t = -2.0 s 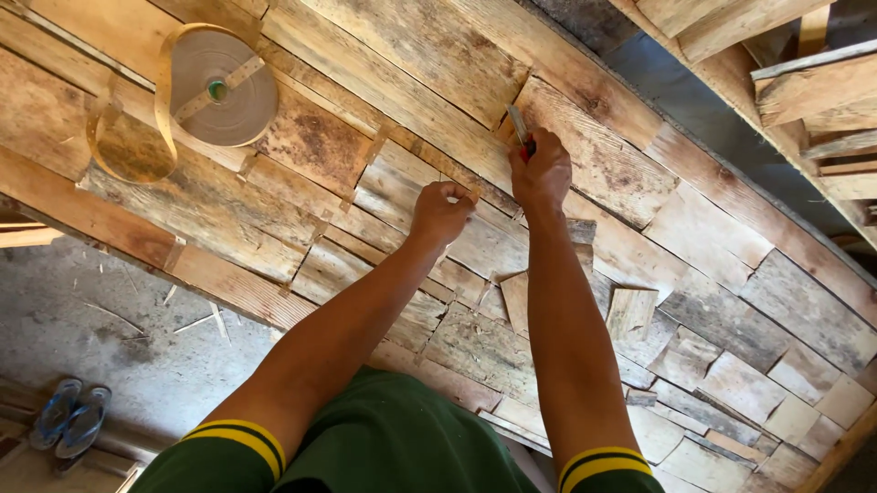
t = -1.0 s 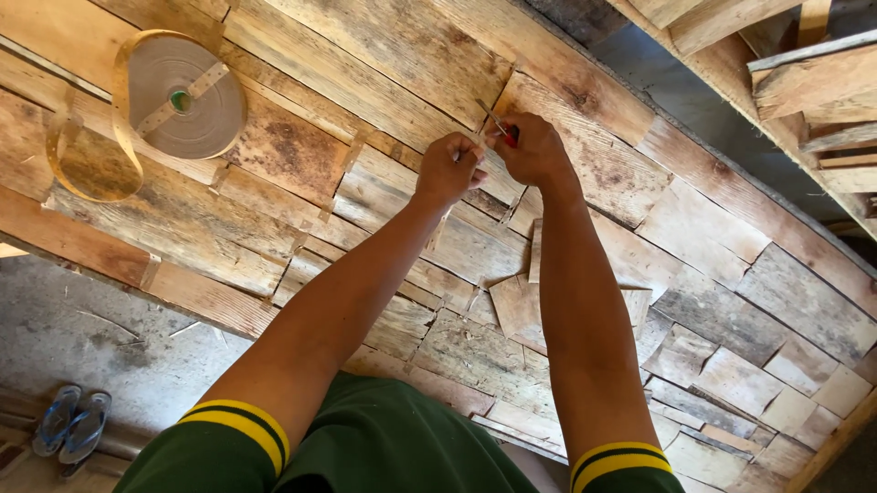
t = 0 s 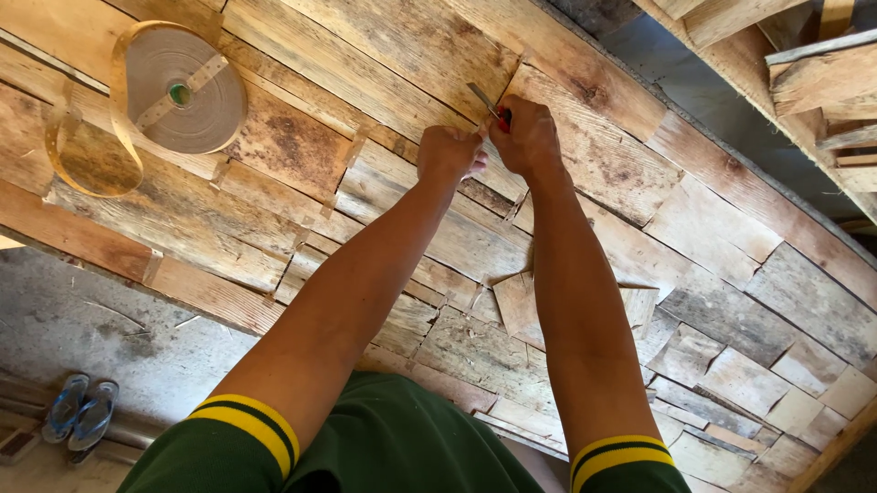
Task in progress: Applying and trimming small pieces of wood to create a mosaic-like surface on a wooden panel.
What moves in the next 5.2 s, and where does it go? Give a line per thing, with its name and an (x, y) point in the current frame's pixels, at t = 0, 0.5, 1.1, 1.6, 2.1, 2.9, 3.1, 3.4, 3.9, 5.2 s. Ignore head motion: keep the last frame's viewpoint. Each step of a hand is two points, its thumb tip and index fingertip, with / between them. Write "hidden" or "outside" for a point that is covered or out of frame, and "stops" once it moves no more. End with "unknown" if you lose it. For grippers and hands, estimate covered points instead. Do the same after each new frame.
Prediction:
red utility knife: (503, 119) (505, 117) (529, 111) (525, 110) (525, 153) (517, 155) (517, 157) (536, 156) (507, 127) (538, 109)
short strip of brown tape: (482, 131) (484, 131) hidden hidden (464, 159) (454, 173) (455, 171) (457, 165) (413, 165) (510, 112)
left hand: (489, 128)/(478, 153) (484, 135)/(479, 152) (488, 132)/(480, 153) (486, 137)/(479, 157) (480, 139)/(477, 143) (477, 140)/(477, 143) (477, 140)/(477, 145) (469, 127)/(471, 132) (398, 119)/(401, 121) (514, 107)/(500, 115)
right hand: (489, 120)/(501, 119) (490, 120)/(500, 117) (501, 116)/(520, 114) (492, 119)/(526, 104) (513, 165)/(522, 140) (512, 157)/(512, 143) (512, 157)/(511, 144) (522, 149)/(540, 140) (484, 127)/(510, 117) (521, 106)/(526, 107)

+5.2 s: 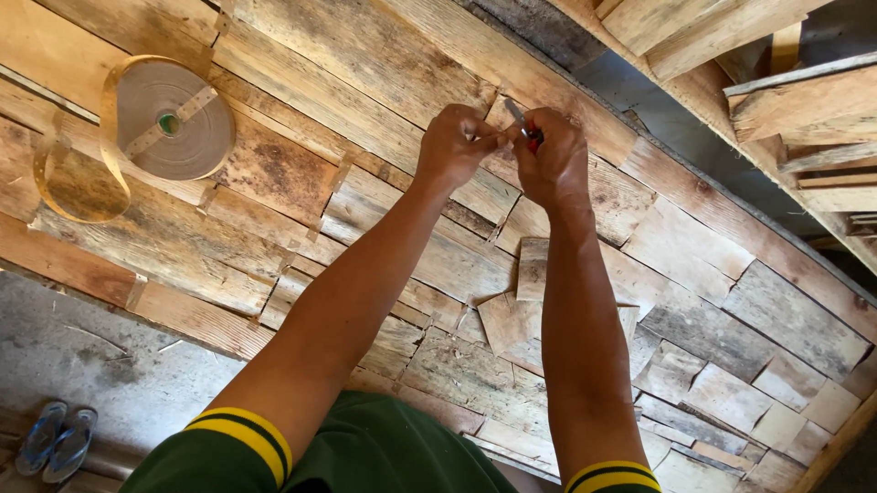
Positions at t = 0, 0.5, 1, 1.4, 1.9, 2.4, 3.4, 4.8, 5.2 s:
red utility knife: (532, 136) (529, 104) (527, 102) (524, 104) (534, 106) (530, 104) (524, 84) (545, 79) (545, 93)
short strip of brown tape: (504, 137) (504, 119) (504, 115) (503, 119) (507, 111) (510, 121) (506, 107) (504, 102) (492, 119)
left hand: (508, 132)/(495, 139) (503, 129)/(499, 119) (492, 126)/(498, 101) (485, 137)/(498, 101) (491, 131)/(497, 92) (495, 138)/(504, 85) (499, 104)/(481, 103) (500, 101)/(485, 104) (489, 108)/(479, 93)
right hand: (515, 132)/(520, 133) (512, 109)/(525, 111) (518, 108)/(527, 102) (511, 107)/(523, 108) (520, 110)/(531, 110) (519, 104)/(528, 105) (513, 92)/(528, 87) (503, 89)/(541, 90) (538, 99)/(549, 86)

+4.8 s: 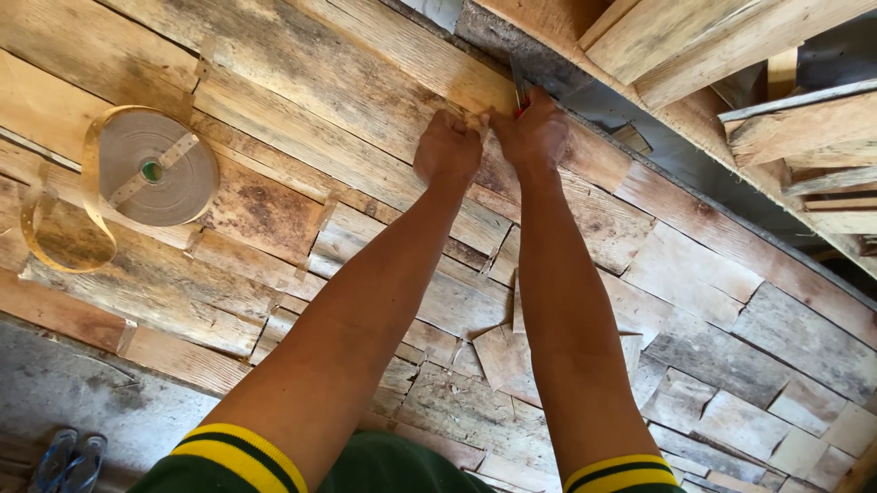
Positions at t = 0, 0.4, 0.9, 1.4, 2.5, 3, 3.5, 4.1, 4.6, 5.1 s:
red utility knife: (522, 104) (521, 119) (511, 146) (511, 146) (494, 102) (500, 143) (506, 292) (587, 308) (637, 193) (622, 159)
short strip of brown tape: (482, 129) (471, 147) (468, 155) (469, 156) (349, 264) (339, 272) (462, 284) (552, 300) (600, 198) (585, 167)
left hand: (478, 128)/(463, 132) (467, 135)/(456, 121) (462, 133)/(452, 117) (468, 130)/(458, 116) (340, 229)/(340, 227) (333, 249)/(329, 242) (469, 297)/(463, 268) (553, 293)/(542, 281) (586, 204)/(587, 199) (574, 179)/(576, 153)
right hand: (480, 116)/(519, 115) (515, 126)/(525, 113) (507, 155)/(507, 136) (507, 153)/(508, 136) (472, 96)/(496, 111) (486, 142)/(504, 146) (477, 294)/(476, 272) (576, 304)/(586, 297) (623, 189)/(636, 188) (606, 164)/(619, 155)

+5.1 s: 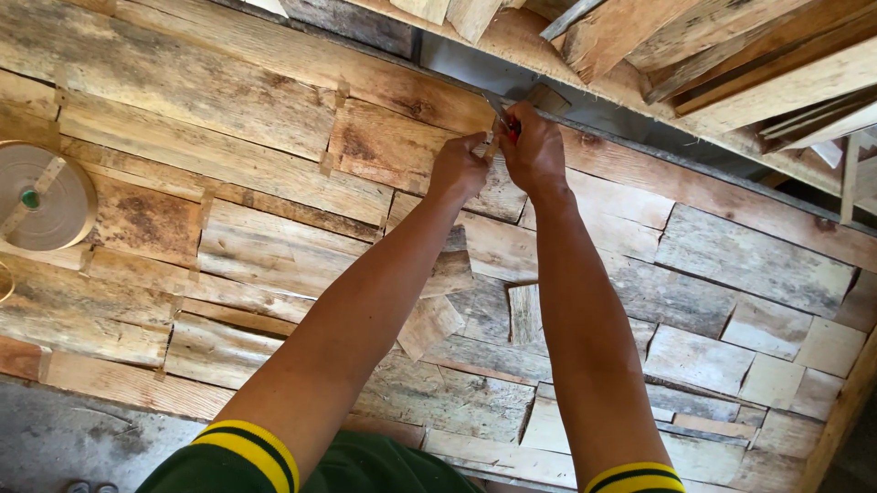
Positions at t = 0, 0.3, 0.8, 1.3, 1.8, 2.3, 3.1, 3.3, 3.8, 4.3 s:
red utility knife: (511, 126) (505, 125) (528, 128) (506, 181) (493, 178) (488, 178) (500, 174) (504, 173) (532, 154) (528, 143)
short strip of brown tape: (486, 142) (491, 141) (482, 160) (486, 140) (478, 148) (474, 147) (478, 150) (473, 143) (488, 144) (491, 147)
left hand: (486, 158)/(483, 132) (489, 159)/(481, 138) (473, 167)/(479, 170) (481, 145)/(480, 147) (473, 144)/(471, 149) (471, 142)/(474, 148) (471, 144)/(471, 146) (477, 147)/(471, 150) (476, 157)/(480, 153) (475, 147)/(476, 154)
right hand: (497, 134)/(507, 122) (498, 127)/(506, 118) (502, 141)/(521, 121) (503, 191)/(520, 171) (490, 187)/(496, 171) (482, 192)/(495, 172) (485, 192)/(489, 171) (500, 190)/(508, 165) (514, 168)/(501, 152) (530, 173)/(503, 144)

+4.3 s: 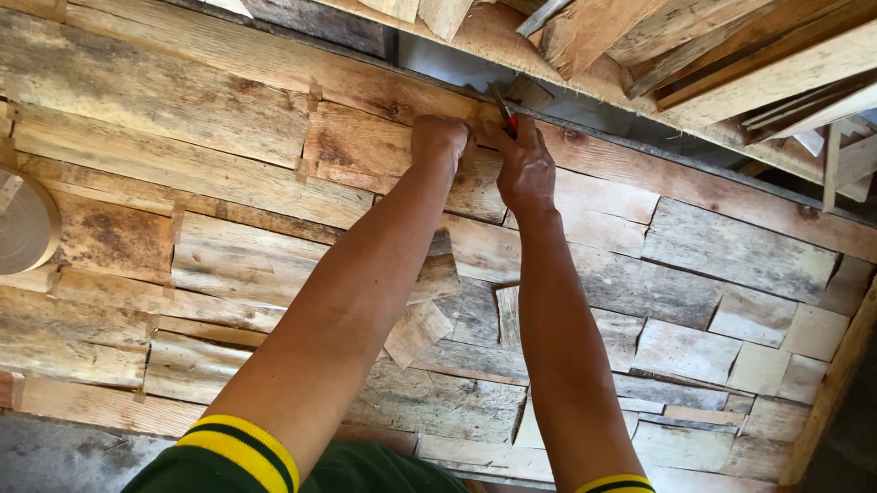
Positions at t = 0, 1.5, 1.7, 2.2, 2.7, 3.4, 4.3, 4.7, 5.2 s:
red utility knife: (513, 122) (508, 112) (505, 111) (505, 109) (506, 106) (510, 104) (510, 93) stops
left hand: (459, 131)/(461, 138) (469, 124)/(460, 136) (473, 121)/(467, 132) (470, 133)/(465, 136) (474, 136)/(461, 151) (477, 142)/(455, 146) (474, 144)/(455, 145) (477, 132)/(456, 146) (470, 148)/(453, 142)
right hand: (516, 153)/(487, 124) (522, 146)/(483, 99) (519, 145)/(479, 110) (523, 145)/(480, 111) (522, 141)/(479, 111) (521, 139)/(482, 104) (473, 130)/(489, 107) (477, 134)/(487, 99) (494, 131)/(488, 94)

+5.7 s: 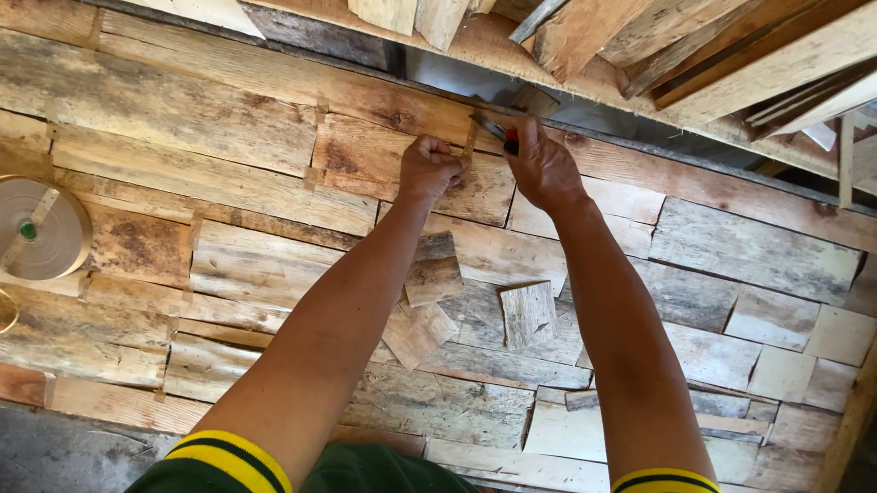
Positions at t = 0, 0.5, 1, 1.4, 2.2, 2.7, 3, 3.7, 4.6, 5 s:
red utility knife: (510, 140) (505, 164) (501, 163) (499, 161) (514, 179) (525, 249) (541, 255) stops
left hand: (466, 162)/(450, 152) (464, 165)/(450, 154) (462, 164)/(449, 153) (461, 162)/(451, 151) (457, 154)/(443, 146) (434, 115)/(428, 90) (448, 132)/(440, 102) (445, 128)/(444, 100) (447, 125)/(444, 107) (442, 121)/(421, 87)
right hand: (508, 150)/(512, 122) (508, 169)/(501, 153) (505, 165)/(498, 151) (504, 164)/(494, 149) (518, 186)/(507, 168) (523, 249)/(518, 242) (464, 222)/(496, 166) (442, 183)/(477, 145) (450, 216)/(468, 177) (553, 272)/(542, 244)

